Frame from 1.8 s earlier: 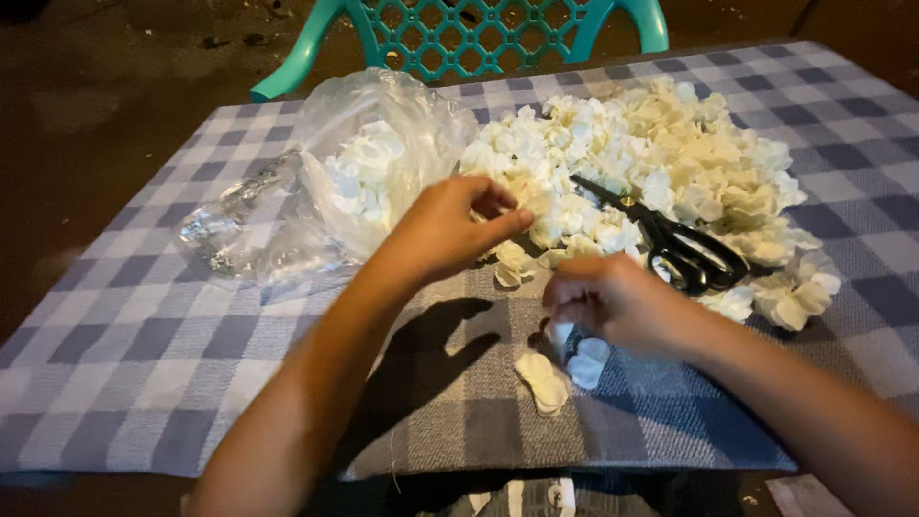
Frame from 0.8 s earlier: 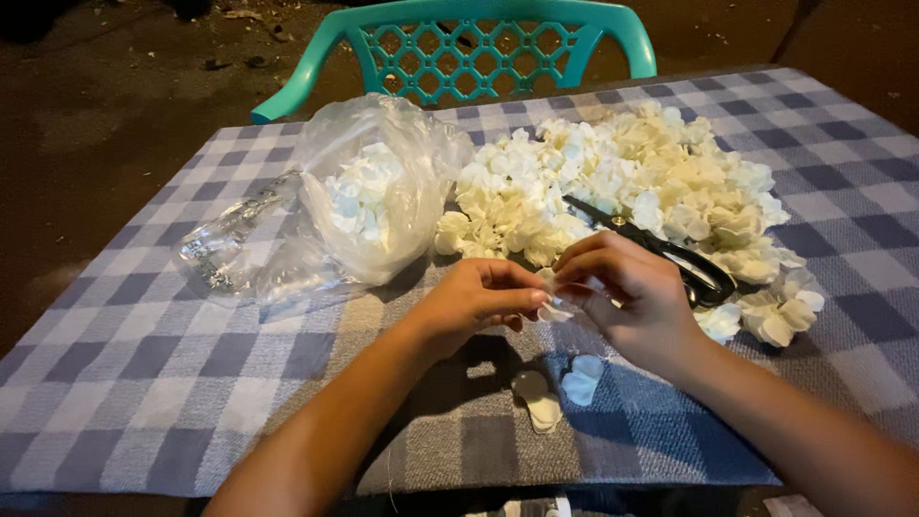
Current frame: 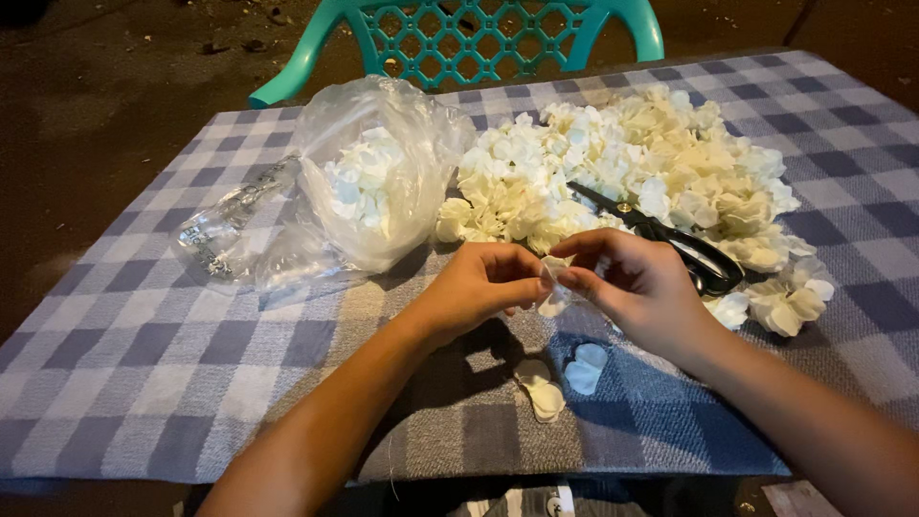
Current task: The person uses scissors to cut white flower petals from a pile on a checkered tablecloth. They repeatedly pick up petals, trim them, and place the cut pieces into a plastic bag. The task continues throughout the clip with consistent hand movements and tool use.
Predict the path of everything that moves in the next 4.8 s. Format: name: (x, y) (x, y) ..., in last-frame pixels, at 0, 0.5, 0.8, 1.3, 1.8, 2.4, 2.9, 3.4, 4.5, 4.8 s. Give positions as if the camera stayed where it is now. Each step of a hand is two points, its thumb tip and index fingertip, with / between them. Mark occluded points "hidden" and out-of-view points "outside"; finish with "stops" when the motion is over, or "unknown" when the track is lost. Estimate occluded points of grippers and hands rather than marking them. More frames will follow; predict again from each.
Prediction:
small white petal piece: (554, 284) (550, 272) (557, 266) (543, 258) (542, 250) (557, 272) (557, 250) (553, 250) (546, 282) (547, 285)
left hand: (543, 286)/(547, 282) (537, 279)/(533, 275) (539, 277)/(539, 259) (526, 261)/(520, 247) (523, 253)/(514, 220) (558, 296)/(539, 273) (539, 275)/(544, 261) (522, 257)/(534, 256) (539, 273)/(544, 253) (543, 280)/(549, 259)
right hand: (566, 280)/(559, 253) (568, 277)/(554, 248) (569, 266)/(559, 240) (557, 292)/(559, 293) (567, 268)/(553, 260) (567, 268)/(569, 286) (588, 252)/(591, 274) (581, 253)/(580, 270) (567, 293)/(565, 272) (573, 293)/(576, 280)

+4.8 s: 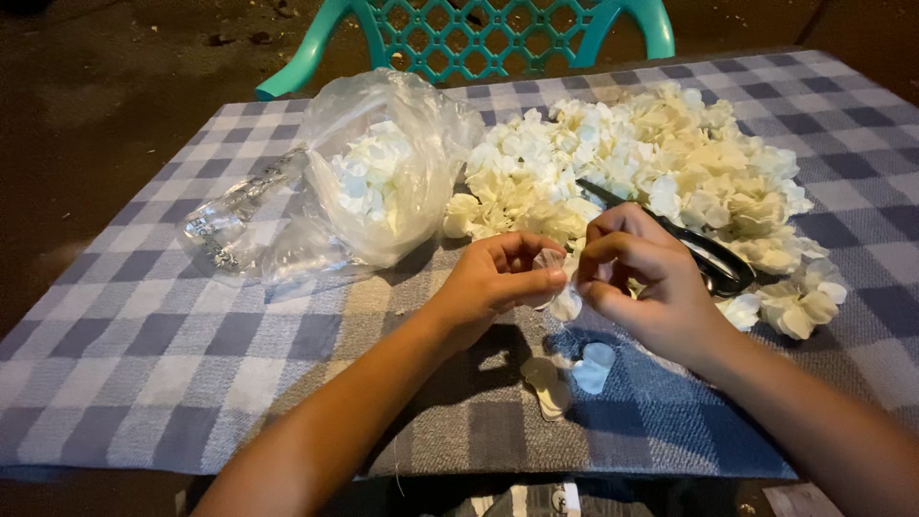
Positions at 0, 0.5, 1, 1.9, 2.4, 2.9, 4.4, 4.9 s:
small white petal piece: (557, 283) (523, 234) hidden hidden hidden hidden hidden hidden
cream petal stack: (546, 386) (546, 386) (546, 386) (601, 259) (599, 253) (596, 251) (588, 238) (584, 253)
left hand: (554, 278)/(560, 257) (514, 242)/(512, 211) (410, 114)/(379, 96) (604, 288)/(574, 254) (587, 267)/(587, 259) (571, 252)/(579, 240) (564, 251)/(568, 227) (575, 272)/(564, 246)
right hand: (584, 291)/(587, 279) (583, 298)/(585, 296) (571, 362)/(556, 330) (616, 229)/(617, 274) (629, 247)/(601, 293) (612, 247)/(618, 283) (608, 253)/(618, 260) (614, 271)/(596, 230)

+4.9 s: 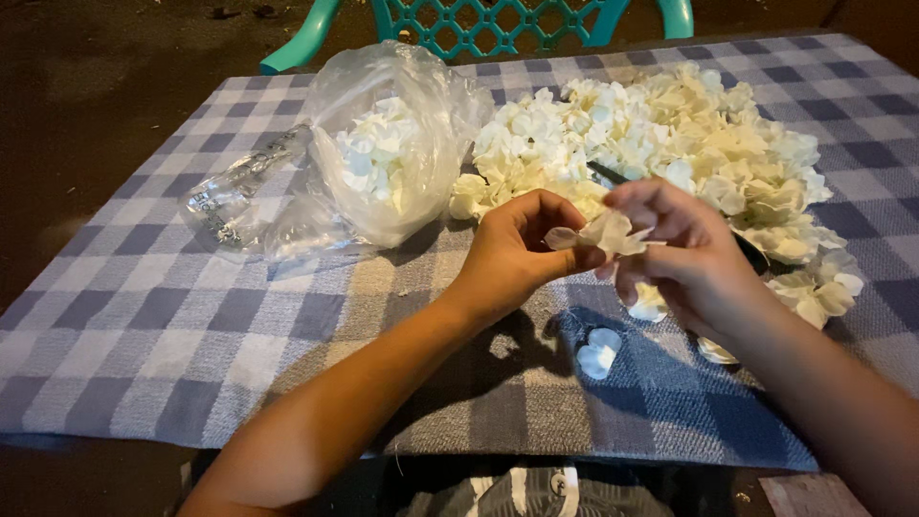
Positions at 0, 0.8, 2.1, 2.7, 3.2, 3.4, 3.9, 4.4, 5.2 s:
cream petal stack: (603, 236) (598, 228) (578, 239) (574, 240) (544, 197) (517, 178) (603, 248) (591, 272) (595, 247)
left hand: (590, 255)/(580, 229) (578, 231)/(587, 229) (571, 226)/(565, 212) (575, 228)/(564, 209) (532, 188)/(524, 175) (509, 185)/(508, 160) (569, 237)/(578, 243) (591, 262)/(583, 264) (576, 233)/(573, 248)
right hand: (631, 256)/(614, 212) (620, 233)/(614, 253) (596, 258)/(607, 233) (592, 264)/(591, 244) (604, 253)/(600, 237) (609, 234)/(599, 250) (620, 256)/(604, 204) (625, 229)/(615, 213) (623, 228)/(627, 196)

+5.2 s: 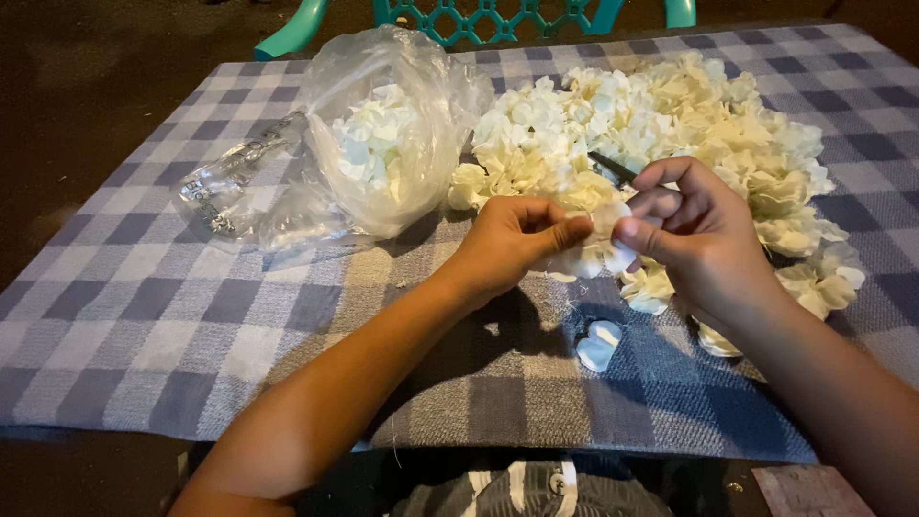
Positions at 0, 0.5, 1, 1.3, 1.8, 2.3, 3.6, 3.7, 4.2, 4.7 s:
cream petal stack: (599, 241) (592, 253) (346, 81) hidden hidden hidden hidden hidden hidden hidden
bluish-white petal piece: (597, 346) (597, 346) (597, 346) (594, 346) (586, 274) (601, 263) (585, 253) (586, 249) (529, 195) hidden
left hand: (580, 226)/(576, 242) (591, 239)/(591, 238) (369, 75)/(337, 50) (498, 101)/(468, 59) (576, 225)/(580, 256) (582, 254)/(584, 260) (574, 251)/(572, 193) (572, 255)/(575, 201) (528, 180)/(520, 156) (372, 71)/(361, 41)
right hand: (628, 222)/(632, 190) (607, 238)/(627, 198) (595, 257)/(602, 219) (599, 369)/(572, 334) (596, 277)/(604, 282) (600, 263)/(592, 216) (597, 264)/(589, 254) (593, 270)/(584, 262) (587, 275)/(586, 237) (578, 283)/(571, 217)

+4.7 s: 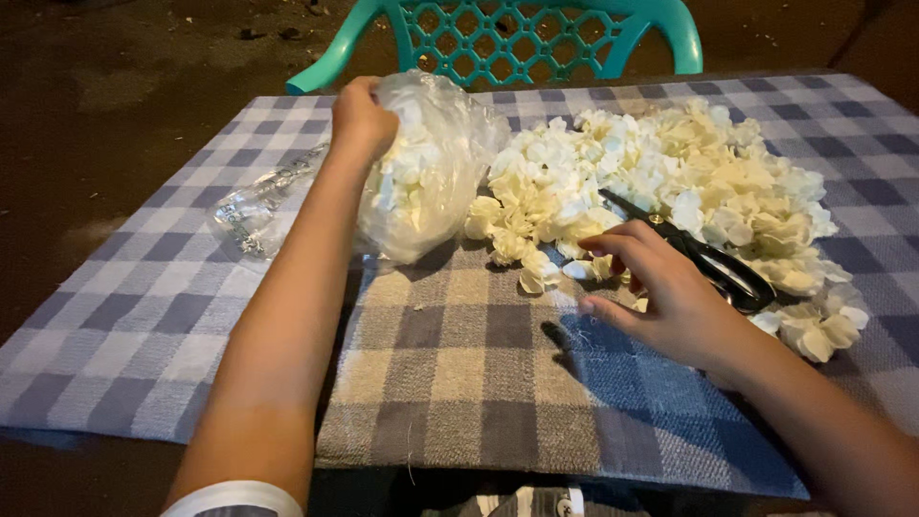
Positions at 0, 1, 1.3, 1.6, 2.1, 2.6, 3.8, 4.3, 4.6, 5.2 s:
black scissors: (681, 243) (681, 243) (681, 243) (681, 243) (681, 243) (681, 243) (671, 242) (615, 180) (564, 276) (596, 268)
white fabric flower: hidden (568, 219) (567, 250) (581, 264) (572, 275) (561, 271) (537, 251) (525, 225) (472, 191) (468, 192)
left hand: (393, 109)/(385, 83) (550, 229)/(562, 215) (556, 253)/(566, 243) (545, 234)/(566, 226) (568, 294)/(577, 261) (555, 287)/(563, 260) (526, 242)/(535, 237) (507, 217)/(512, 193) (472, 193)/(471, 176) (469, 190)/(467, 176)
right hand: (584, 310)/(577, 248) (620, 223)/(614, 211) (588, 257)/(603, 257) (610, 276)/(609, 276) (601, 269)/(599, 262) (575, 281)/(575, 271) (697, 258)/(686, 229) (771, 201)/(634, 209) (631, 302)/(605, 306) (671, 304)/(643, 306)

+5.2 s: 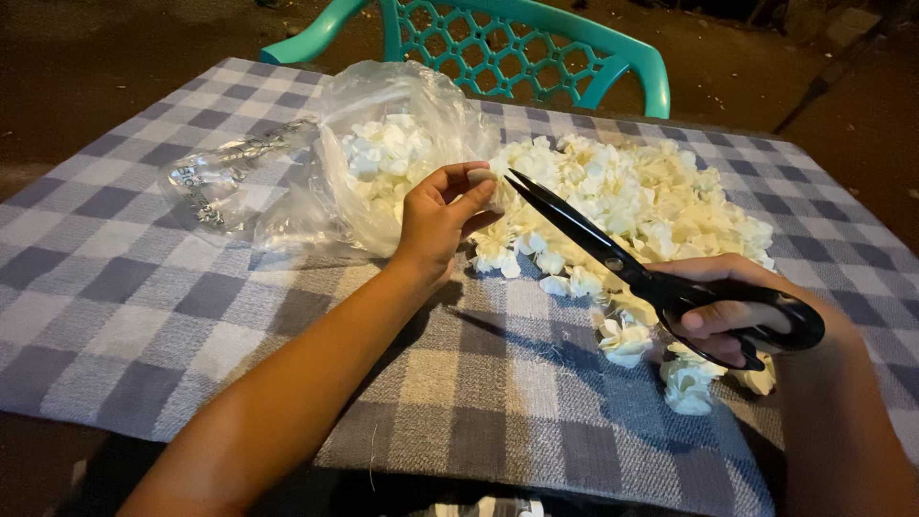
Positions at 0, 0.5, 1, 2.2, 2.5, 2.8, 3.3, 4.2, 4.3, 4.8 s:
black scissors: (642, 280) (635, 281) (641, 281) (669, 276) (661, 287) (664, 286) (657, 264) (626, 239) (651, 228) (640, 233)
white fabric flower: (485, 187) (489, 187) (493, 189) (501, 192) (498, 191) (496, 190) (497, 197) (562, 282) (556, 286) (552, 293)
left hand: (488, 185)/(485, 171) (488, 185)/(485, 174) (496, 188)/(492, 182) (505, 194)/(505, 186) (494, 186)/(500, 178) (503, 195)/(503, 174) (502, 202)/(508, 192) (570, 286)/(578, 277) (570, 292)/(584, 275) (577, 287)/(585, 276)
right hand: (688, 325)/(655, 323) (676, 321)/(660, 332) (675, 325)/(628, 280) (712, 318)/(655, 279) (706, 328)/(651, 288) (704, 329)/(652, 284) (667, 301)/(650, 260) (609, 276)/(625, 223) (633, 263)/(652, 215) (628, 269)/(633, 219)

